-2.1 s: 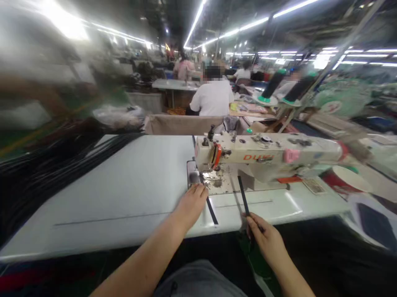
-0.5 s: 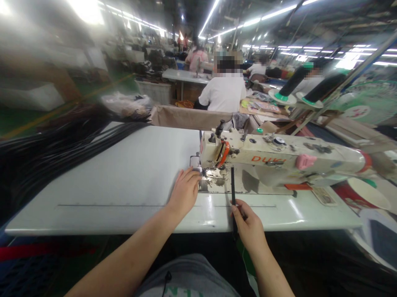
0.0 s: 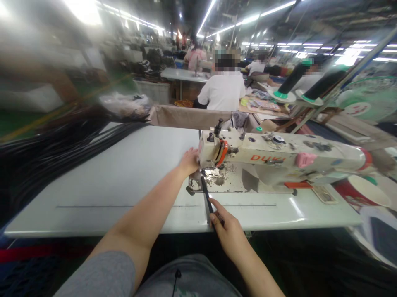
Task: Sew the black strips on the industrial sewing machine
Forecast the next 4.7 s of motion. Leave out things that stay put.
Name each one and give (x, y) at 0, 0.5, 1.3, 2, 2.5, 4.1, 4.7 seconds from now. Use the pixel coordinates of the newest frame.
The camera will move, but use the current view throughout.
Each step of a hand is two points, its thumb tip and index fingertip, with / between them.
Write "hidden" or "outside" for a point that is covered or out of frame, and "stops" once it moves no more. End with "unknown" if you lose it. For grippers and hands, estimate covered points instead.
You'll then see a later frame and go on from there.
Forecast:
black strip: hidden hidden (195, 140) (164, 153) (154, 160) hidden hidden
black strip: (208, 200) (207, 198) (207, 193) (203, 180) (203, 184) (203, 171) (205, 181)
small thread snips: (219, 217) (215, 210) (220, 207) (187, 191) (175, 192) hidden hidden
right hand: (213, 213)/(209, 199) (211, 207)/(207, 195) (213, 203)/(212, 192) (186, 187)/(182, 195) (174, 185)/(172, 196) (208, 199)/(208, 187) (207, 206)/(207, 190)

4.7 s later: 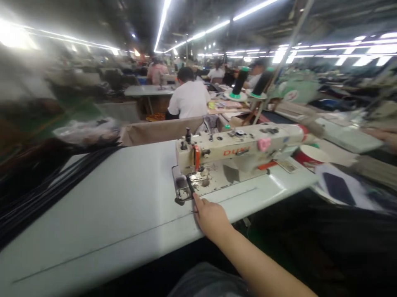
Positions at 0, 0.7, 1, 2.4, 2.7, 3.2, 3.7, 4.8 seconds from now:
black strip: (191, 187) (191, 189) (191, 189) (190, 185) (189, 183) (185, 177) (168, 153) (161, 166)
right hand: (199, 210)/(195, 195) (197, 212)/(196, 196) (196, 213)/(197, 196) (203, 208)/(198, 205) stops

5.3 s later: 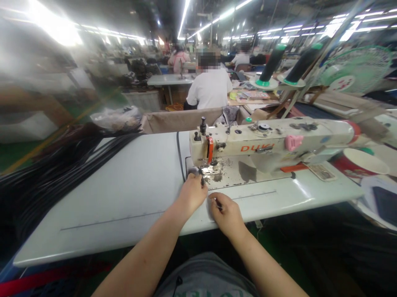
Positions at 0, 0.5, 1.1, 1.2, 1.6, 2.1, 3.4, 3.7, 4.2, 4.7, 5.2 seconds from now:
black strip: (180, 155) (167, 170) (163, 178) (164, 178) (166, 188) (202, 204) (203, 208) (204, 209) (210, 220) (208, 194) (198, 168)
black strip: hidden hidden hidden hidden hidden outside (343, 237) (371, 241) (349, 243) (349, 247) (288, 207)
small thread snips: (219, 205) (244, 211) outside outside outside outside (318, 240) (349, 247) (326, 245) (343, 254) (293, 223)
left hand: (202, 184)/(202, 181) (205, 198)/(202, 188) (206, 197)/(206, 192) (206, 197)/(205, 192) (207, 196)/(206, 190) (206, 197)/(204, 189) (206, 199)/(205, 191) (207, 199)/(206, 192) (204, 196)/(205, 188) stops
right hand: (214, 201)/(208, 198) (233, 203)/(226, 207) outside outside outside outside (312, 226)/(306, 227) (328, 227)/(314, 225) (320, 231)/(310, 231) (327, 233)/(311, 231) (275, 214)/(276, 206)

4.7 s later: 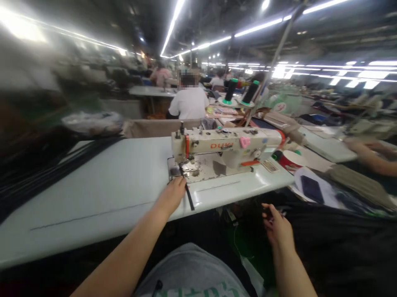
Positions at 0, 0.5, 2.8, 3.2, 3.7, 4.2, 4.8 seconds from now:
black strip: (187, 188) (179, 166) (178, 165) (177, 163) (170, 144) (150, 151) (133, 164)
black strip: (279, 210) (244, 188) (186, 187) (185, 185) (184, 180) (180, 174) (179, 174)
small thread snips: (277, 215) (247, 198) (192, 192) (191, 190) (194, 188) (178, 186) (159, 185)
left hand: (183, 186)/(186, 182) (184, 187)/(186, 183) (180, 162)/(180, 154) (178, 160)/(180, 156) (174, 156)/(173, 157) (158, 161)/(156, 166) (146, 185)/(144, 185)
right hand: (267, 202)/(261, 206) (235, 193)/(238, 190) (187, 191)/(185, 184) (188, 190)/(185, 183) (189, 187)/(188, 179) (176, 185)/(176, 189) (157, 178)/(157, 190)

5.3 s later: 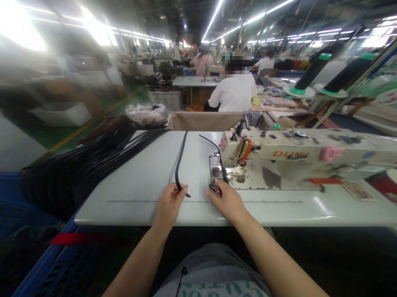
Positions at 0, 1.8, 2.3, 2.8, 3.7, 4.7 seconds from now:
small thread snips: (215, 190) hidden hidden hidden (237, 205) (238, 206)
left hand: (187, 189)/(184, 188) (40, 225)/(37, 226) (144, 178)/(150, 174) (221, 190)/(227, 182) (223, 192)/(226, 181) (221, 184)/(225, 175)
right hand: (210, 189)/(214, 191) (233, 196)/(226, 186) (234, 197)/(227, 185) (232, 203)/(228, 187) (232, 198)/(232, 190) (236, 202)/(230, 196)

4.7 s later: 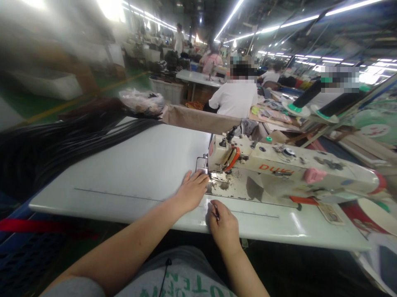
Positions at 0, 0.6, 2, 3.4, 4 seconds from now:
black strip: (208, 175) (206, 169) (190, 152) (187, 167) (170, 177)
small thread snips: (216, 213) (217, 214) (215, 215) outside hidden
left hand: (204, 187)/(210, 179) (206, 168)/(211, 166) (203, 184)/(206, 181) (209, 204)/(210, 193) (209, 202)/(210, 194)
right hand: (215, 209)/(211, 202) (216, 210)/(212, 203) (216, 212)/(211, 205) outside unknown

